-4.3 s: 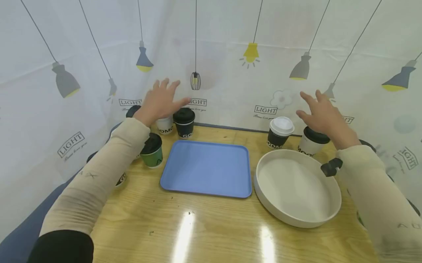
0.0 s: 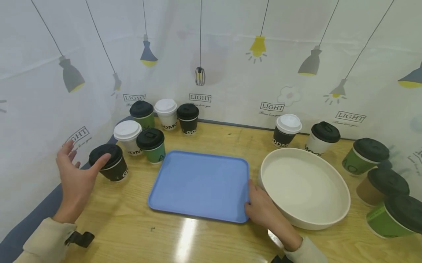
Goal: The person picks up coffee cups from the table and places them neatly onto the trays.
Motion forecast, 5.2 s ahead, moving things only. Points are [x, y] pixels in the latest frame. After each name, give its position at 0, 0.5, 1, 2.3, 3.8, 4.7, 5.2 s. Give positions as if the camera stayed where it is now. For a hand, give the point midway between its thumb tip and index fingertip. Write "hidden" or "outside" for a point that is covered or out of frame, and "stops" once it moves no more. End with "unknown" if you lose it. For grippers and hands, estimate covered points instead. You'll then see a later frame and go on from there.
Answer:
black cup with black lid: [110, 163] [110, 163] [109, 163] [168, 162] [180, 152] stops
left hand: [96, 146] [104, 148] [111, 150] [169, 150] [174, 148] [148, 142] [153, 141]

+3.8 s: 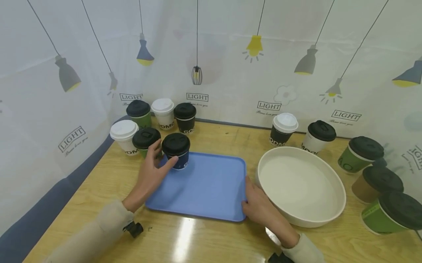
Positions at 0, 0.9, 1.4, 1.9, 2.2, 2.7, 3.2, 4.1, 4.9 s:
teal-green cup with black lid: [146, 142] [146, 142] [149, 145] [148, 146] [148, 147] [142, 153] [153, 164] [208, 161] [209, 153]
left hand: [171, 147] [145, 141] [150, 140] [151, 138] [152, 138] [147, 143] [158, 155] [211, 153] [214, 145]

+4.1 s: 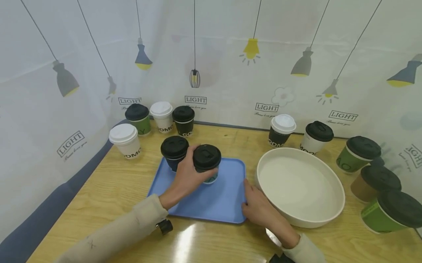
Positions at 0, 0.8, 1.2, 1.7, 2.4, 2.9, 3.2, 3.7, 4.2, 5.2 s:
left hand: [209, 154] [213, 147] [211, 149] [194, 168] [105, 136] [112, 126] [117, 121] [125, 123] [129, 124] [132, 130]

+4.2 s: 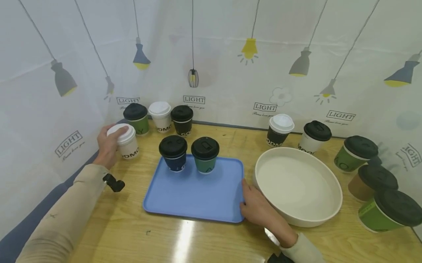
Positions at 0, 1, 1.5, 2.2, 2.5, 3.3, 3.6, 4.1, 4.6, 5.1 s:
white cup with white lid: [125, 141] [126, 143] [130, 162] [213, 180] [232, 174] [234, 168] [235, 162] stops
left hand: [127, 124] [130, 130] [137, 148] [218, 166] [237, 164] [234, 169] [234, 165] [234, 160] [216, 178] [174, 175]

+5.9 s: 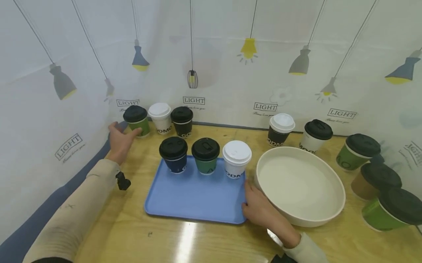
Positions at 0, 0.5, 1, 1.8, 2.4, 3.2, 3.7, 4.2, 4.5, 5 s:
green cup with black lid: [137, 121] [138, 120] [136, 121] [130, 132] [139, 156] [164, 179] [166, 182] stops
left hand: [132, 125] [134, 116] [138, 116] [135, 125] [142, 146] [170, 171] [171, 174] [170, 176] [168, 177] [141, 154]

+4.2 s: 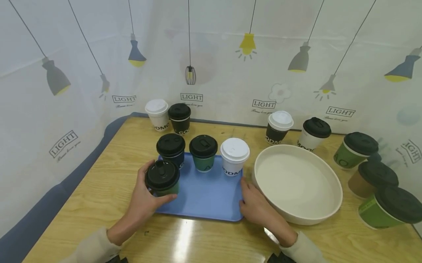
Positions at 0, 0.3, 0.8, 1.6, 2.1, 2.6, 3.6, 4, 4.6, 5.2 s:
white cup with white lid: [158, 115] [158, 115] [158, 115] [158, 115] [158, 115] [158, 114] [144, 125] [137, 138] [131, 160] [130, 194]
left hand: [168, 174] [165, 175] [137, 152] [148, 118] [153, 112] [159, 110] [149, 119] [143, 130] [136, 152] [138, 184]

